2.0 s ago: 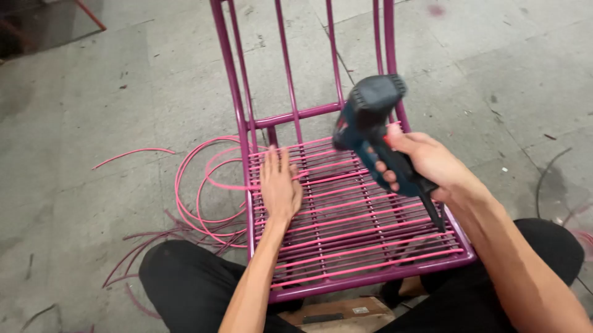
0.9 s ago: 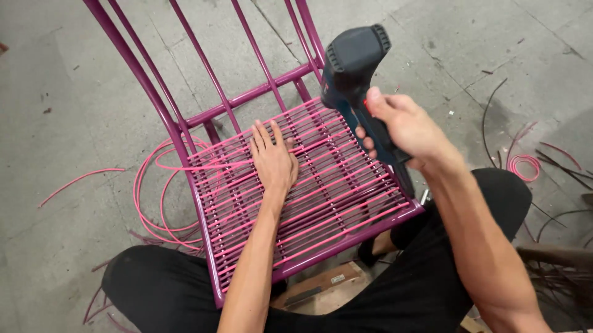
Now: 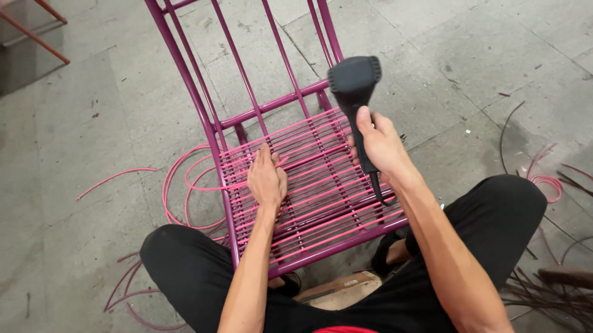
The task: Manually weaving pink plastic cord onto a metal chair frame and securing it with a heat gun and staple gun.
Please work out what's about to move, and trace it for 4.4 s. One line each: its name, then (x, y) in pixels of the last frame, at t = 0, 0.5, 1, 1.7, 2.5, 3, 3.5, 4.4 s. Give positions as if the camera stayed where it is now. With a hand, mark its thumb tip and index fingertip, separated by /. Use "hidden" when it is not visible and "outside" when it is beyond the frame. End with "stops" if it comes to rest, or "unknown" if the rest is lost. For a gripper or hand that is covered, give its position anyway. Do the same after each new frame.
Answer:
blue and black heat gun: (357, 102) (320, 113) (282, 124) (388, 98) (320, 154) (353, 101) (321, 99) (354, 80)
long pink plastic cord: (195, 188) (190, 200) (200, 202) (191, 191) (205, 199) (194, 188) (193, 191) (187, 201)
left hand: (274, 164)/(264, 145) (239, 162)/(232, 155) (220, 164)/(216, 157) (269, 154)/(272, 154) (230, 145)/(242, 149) (282, 173)/(269, 145) (272, 170)/(243, 152) (272, 164)/(242, 162)
right hand: (361, 108)/(353, 126) (331, 119)/(324, 141) (303, 121)/(288, 147) (409, 93)/(387, 117) (348, 148)/(345, 180) (370, 96)/(355, 128) (341, 95)/(327, 119) (369, 76)/(361, 105)

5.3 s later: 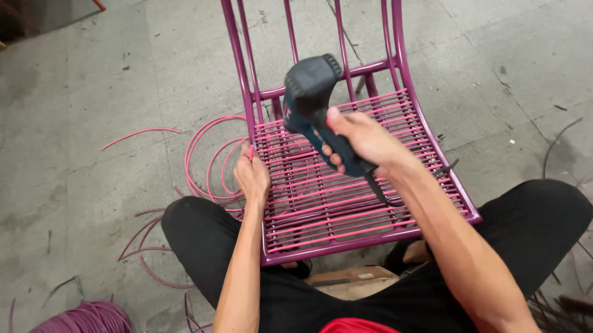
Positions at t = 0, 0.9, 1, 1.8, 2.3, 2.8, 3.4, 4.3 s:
blue and black heat gun: (312, 106) (425, 83) (455, 72) (464, 152) (467, 144) stops
purple metal chair frame: (335, 125) (322, 129) (323, 123) (318, 115) (318, 115) (318, 115) (318, 118) (324, 114)
long pink plastic cord: (222, 185) (222, 158) (222, 152) (247, 144) (246, 150) (231, 154) (223, 154) (217, 153)
left hand: (250, 147)/(252, 141) (306, 145)/(296, 121) (312, 143)/(302, 117) (319, 142)/(309, 115) (322, 143)/(308, 118) (321, 143)/(307, 120) (322, 143)/(307, 120) (318, 119)/(320, 118)
right hand: (329, 109)/(324, 138) (438, 98)/(424, 114) (466, 89)/(448, 101) (460, 169)/(472, 160) (430, 105)/(428, 94) (400, 102)/(397, 100) (368, 121)/(368, 104) (365, 116)/(362, 110)

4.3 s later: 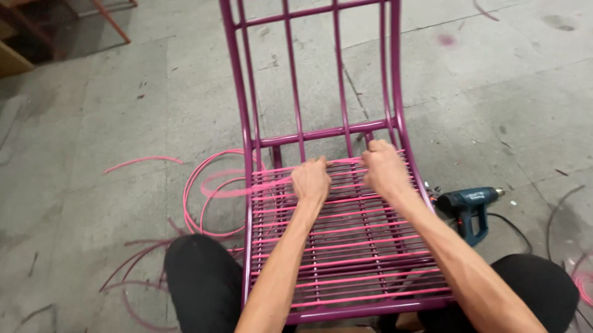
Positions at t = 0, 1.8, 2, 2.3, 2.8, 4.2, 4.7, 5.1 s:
long pink plastic cord: (221, 194) (239, 157) (235, 155) (241, 184) (239, 196) (240, 209) (247, 200) (249, 201)
purple plastic cord strand: hidden (156, 289) (146, 269) (165, 149) (250, 169) hidden hidden hidden
right hand: (370, 169)/(367, 163) (366, 155)/(371, 154) (362, 153)/(368, 152) (364, 162)/(365, 158) (384, 157)/(382, 153) (369, 165)/(365, 162) (364, 157)/(356, 164) (395, 133)/(391, 135)

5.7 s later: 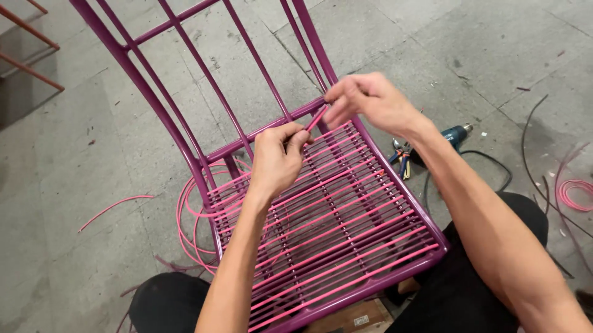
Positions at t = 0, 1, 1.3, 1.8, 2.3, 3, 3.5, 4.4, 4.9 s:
blue and black heat gun: (449, 140) (449, 140) (449, 140) (449, 140) (446, 153) (437, 86) (382, 124) (369, 121) (388, 114)
long pink plastic cord: (202, 215) (183, 204) (186, 194) (192, 181) (203, 178) (190, 195) (198, 200) stops
left hand: (304, 132)/(310, 136) (267, 153)/(270, 159) (265, 164)/(268, 160) (299, 139)/(309, 134) (301, 138)/(304, 135) (299, 132)/(302, 131) (298, 132)/(300, 131) (298, 130)/(300, 127) (294, 137)/(297, 132)
right hand: (338, 91)/(325, 99) (312, 122)/(324, 120) (318, 124)/(325, 123) (348, 114)/(351, 113) (436, 190)/(455, 172) (450, 114)/(428, 117) (411, 144)/(373, 148) (391, 136)/(359, 143) (411, 131)/(370, 137)

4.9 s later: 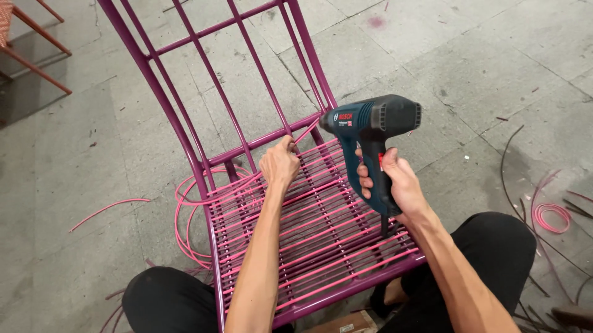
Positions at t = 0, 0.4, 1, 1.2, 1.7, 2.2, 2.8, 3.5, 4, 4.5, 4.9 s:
blue and black heat gun: (372, 131) (369, 133) (355, 144) (355, 143) (366, 138) (373, 135) (396, 120) (426, 173) (418, 168) stops
long pink plastic cord: (193, 203) (192, 204) (191, 207) (192, 211) (192, 203) (197, 211) (198, 212) (207, 181) (202, 171) (190, 180) (191, 196)
left hand: (290, 150)/(293, 145) (291, 146)/(293, 147) (293, 147)/(294, 148) (292, 149)/(293, 143) (292, 148)/(293, 145) (292, 141)/(295, 146) (290, 142)/(293, 147) (291, 154)/(297, 144) (297, 147)/(306, 139) (307, 138)/(306, 137) (292, 146)/(290, 144)
right hand: (393, 148)/(359, 152) (396, 148)/(357, 154) (375, 161)/(347, 164) (374, 161)/(346, 164) (388, 157)/(358, 159) (390, 156)/(360, 156) (401, 154)/(390, 139) (440, 189)/(440, 175) (363, 126)/(359, 118) (333, 132)/(336, 131) (348, 141)/(343, 137)

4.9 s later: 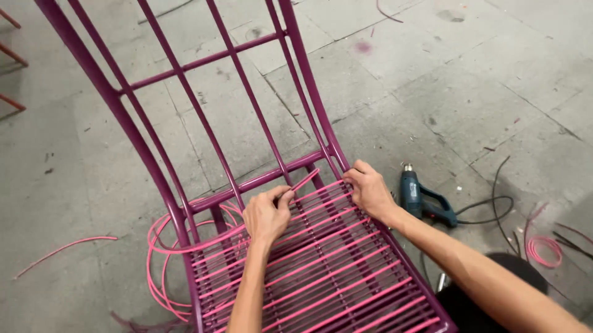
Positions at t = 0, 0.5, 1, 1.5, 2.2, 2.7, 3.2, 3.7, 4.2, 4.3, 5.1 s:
purple metal chair frame: (267, 203) (262, 208) (264, 203) (257, 206) (253, 188) stops
long pink plastic cord: (171, 251) (174, 266) (173, 269) (159, 246) (167, 216) (168, 217) (172, 214) (175, 210) (171, 214) (171, 213) (177, 207)
purple plastic cord strand: hidden hidden (187, 262) (150, 240) (172, 215) (179, 218) (182, 214) (186, 211) (182, 215) (182, 214) (188, 209)
left hand: (289, 188)/(287, 184) (295, 205)/(293, 201) (292, 206)/(291, 202) (298, 190)/(298, 188) (301, 187)/(301, 188) (325, 182)/(324, 180) stops
right hand: (349, 181)/(344, 177) (339, 177)/(338, 175) (340, 175)/(339, 178) (346, 173)/(344, 168) (331, 170)/(334, 167) (337, 178)/(338, 175) (349, 175)/(342, 172) (346, 177)/(341, 175) (338, 173)/(337, 171) (337, 174)/(334, 175) (343, 177)/(336, 171)

